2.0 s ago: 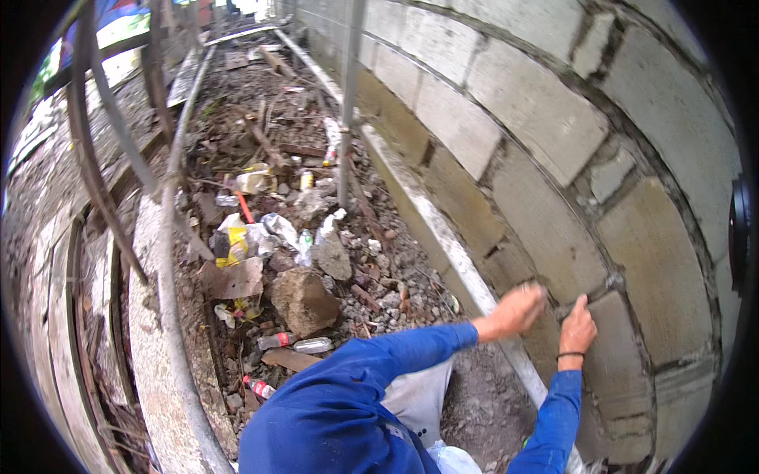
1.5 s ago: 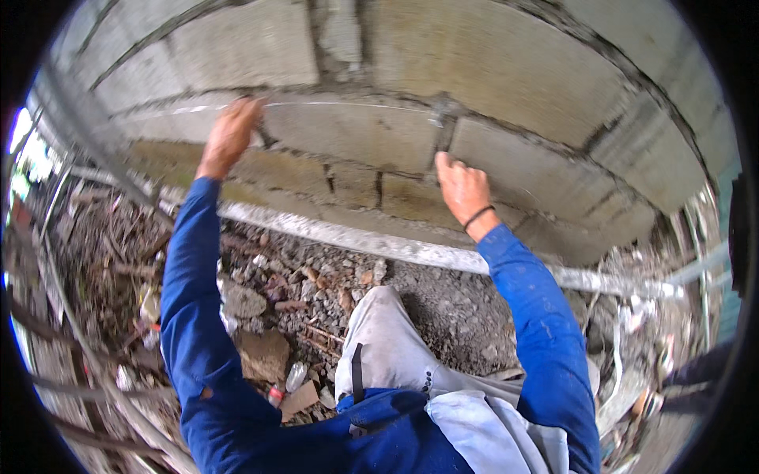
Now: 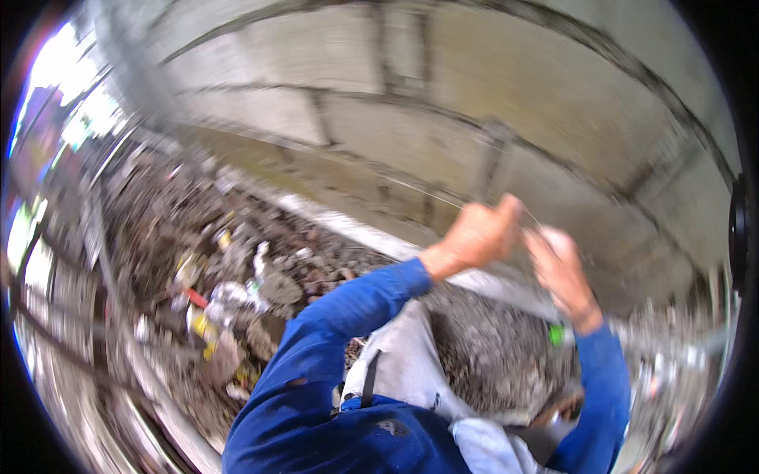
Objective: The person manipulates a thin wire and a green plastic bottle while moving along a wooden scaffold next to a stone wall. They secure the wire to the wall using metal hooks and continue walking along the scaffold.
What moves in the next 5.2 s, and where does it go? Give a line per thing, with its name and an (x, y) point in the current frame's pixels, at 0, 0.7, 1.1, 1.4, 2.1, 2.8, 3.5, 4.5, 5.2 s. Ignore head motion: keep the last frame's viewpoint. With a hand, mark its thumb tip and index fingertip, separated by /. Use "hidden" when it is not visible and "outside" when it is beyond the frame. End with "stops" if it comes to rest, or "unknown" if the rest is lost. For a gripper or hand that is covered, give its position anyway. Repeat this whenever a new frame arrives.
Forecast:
thin white string line: (427, 193) (376, 165) (386, 123) (383, 152) (338, 167) (348, 144) (367, 145) (415, 118) (378, 120)
left hand: (512, 227)/(515, 211) (507, 218)/(506, 207) (378, 132)/(377, 123) (360, 146)/(365, 140) (428, 172)/(426, 177) (440, 156)/(437, 158) (501, 156)/(496, 160) (404, 120)/(393, 116) (470, 128)/(460, 135)
right hand: (534, 236)/(526, 241) (584, 176)/(561, 187) (688, 229)/(677, 224) (683, 233)/(678, 222) (584, 271)/(595, 278) (482, 190)/(473, 182) (499, 161)/(503, 148) (504, 170)/(505, 162) (514, 189)/(514, 184)

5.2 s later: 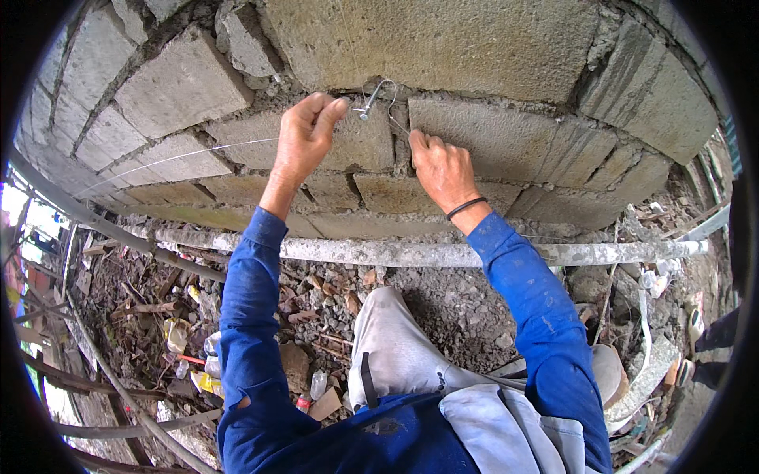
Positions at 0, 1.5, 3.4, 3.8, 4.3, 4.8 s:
thin white string line: (247, 142) (208, 142) (245, 121) (251, 119) (236, 145) (231, 150)
left hand: (343, 105)/(338, 115) (313, 123)/(299, 113) (377, 116)/(377, 89) (322, 136)/(312, 125) (316, 121)/(306, 134) (306, 125)/(304, 124)
right hand: (424, 146)/(422, 141) (368, 185)/(375, 193) (418, 184)/(416, 176) (441, 171)/(439, 164) (443, 171)/(441, 168) (424, 175)/(427, 167)

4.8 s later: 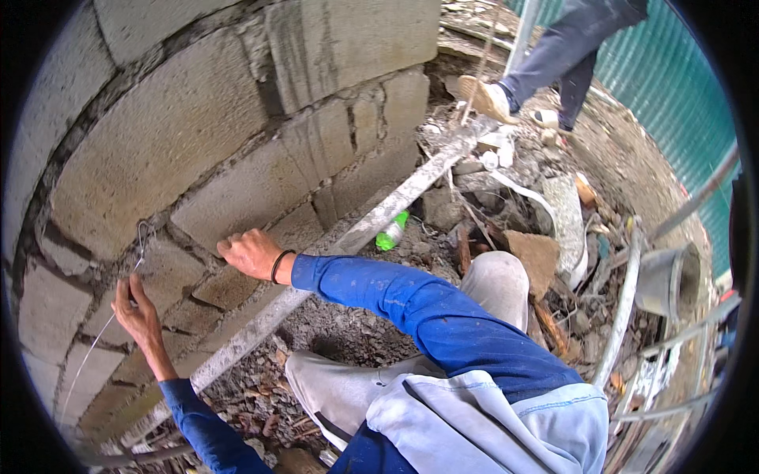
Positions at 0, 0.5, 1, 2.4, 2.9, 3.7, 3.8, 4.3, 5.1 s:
thin white string line: (101, 334) (91, 307) (95, 308) (94, 311) (93, 310) (102, 337) (107, 339) (112, 336) (109, 351)
left hand: (131, 281)/(131, 280) (140, 262)/(139, 248) (151, 261)/(137, 253) (165, 265)/(160, 261) (178, 265)/(172, 256) (138, 279)/(137, 278) (142, 280)/(144, 280) (153, 267)/(158, 272) (142, 288)/(146, 289)
right hand: (230, 255)/(229, 246) (261, 211)/(256, 209) (277, 202)/(268, 200) (193, 248)/(182, 226) (201, 262)/(204, 277) (218, 235)/(216, 243) (216, 230)/(215, 239) (189, 262)/(187, 259) (151, 283)/(145, 275)

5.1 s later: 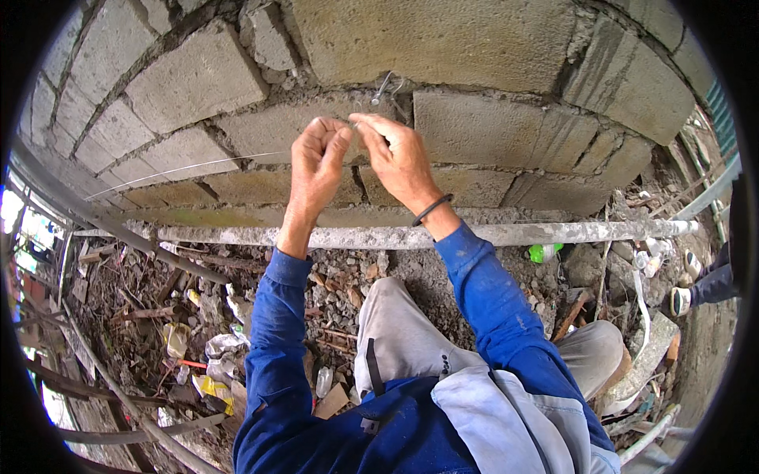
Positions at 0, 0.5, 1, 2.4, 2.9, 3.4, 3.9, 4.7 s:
thin white string line: (255, 155) (213, 177) (208, 185) (225, 180) (239, 165) (242, 149) (136, 202) (174, 229)
left hand: (348, 128)/(348, 131) (313, 138)/(317, 142) (297, 143)/(304, 144) (316, 143)/(319, 147) (345, 136)/(343, 140) (354, 116)/(353, 120) (205, 156)/(207, 160) (219, 201)/(222, 207)
right hand: (360, 130)/(354, 121) (324, 144)/(315, 133) (302, 155)/(291, 142) (333, 168)/(327, 155) (356, 135)/(359, 138) (369, 124)/(372, 123) (220, 146)/(222, 153) (263, 124)/(264, 127)

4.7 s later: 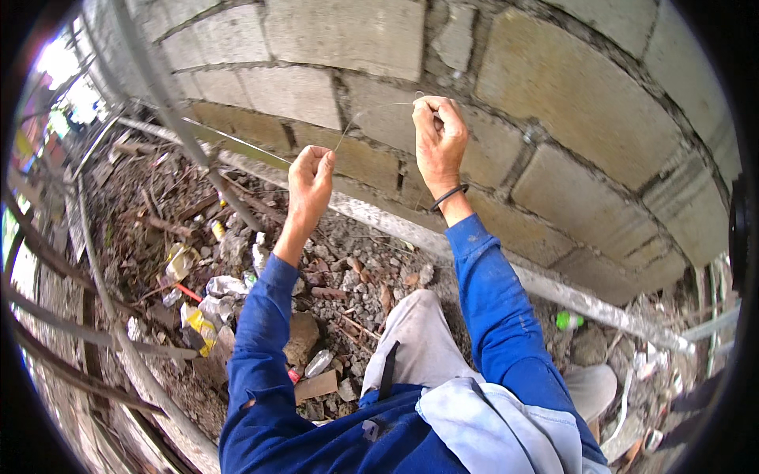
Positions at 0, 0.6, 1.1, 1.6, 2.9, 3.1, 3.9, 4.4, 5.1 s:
thin white string line: (273, 155) (362, 137) (408, 131) (409, 132) (422, 120) (425, 119) (415, 92) (408, 95) (417, 89)
left hand: (330, 151)/(328, 158) (461, 152)/(457, 159) (512, 157)/(505, 161) (504, 154)/(499, 158) (522, 138)/(511, 143) (522, 139)/(512, 143) (506, 132)/(515, 128) (503, 132)/(512, 129) (505, 144)/(502, 119)
right hand: (419, 105)/(418, 108) (470, 155)/(469, 151) (526, 155)/(522, 155) (520, 151)/(517, 151) (535, 148)/(533, 150) (546, 145)/(547, 148) (563, 167)/(555, 153) (567, 162)/(561, 156) (560, 174)/(556, 162)

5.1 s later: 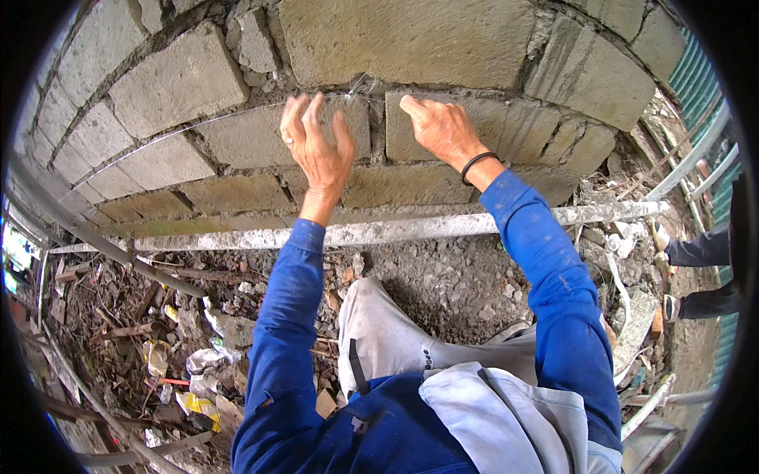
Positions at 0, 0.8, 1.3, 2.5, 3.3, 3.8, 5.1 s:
thin white string line: (243, 109) (292, 96) (230, 114) (280, 110) (268, 108) (303, 102) hidden
left hand: (341, 114)/(323, 93) (387, 199)/(373, 213) (398, 202)/(374, 218) (353, 81)/(332, 82) (387, 90)/(359, 84) (372, 95)/(366, 85) unknown
right hand: (416, 111)/(408, 102) (399, 127)/(394, 124) (414, 125)/(403, 113) (380, 129)/(385, 132) (405, 128)/(399, 121) (417, 135)/(421, 137) (576, 431)/(590, 425)

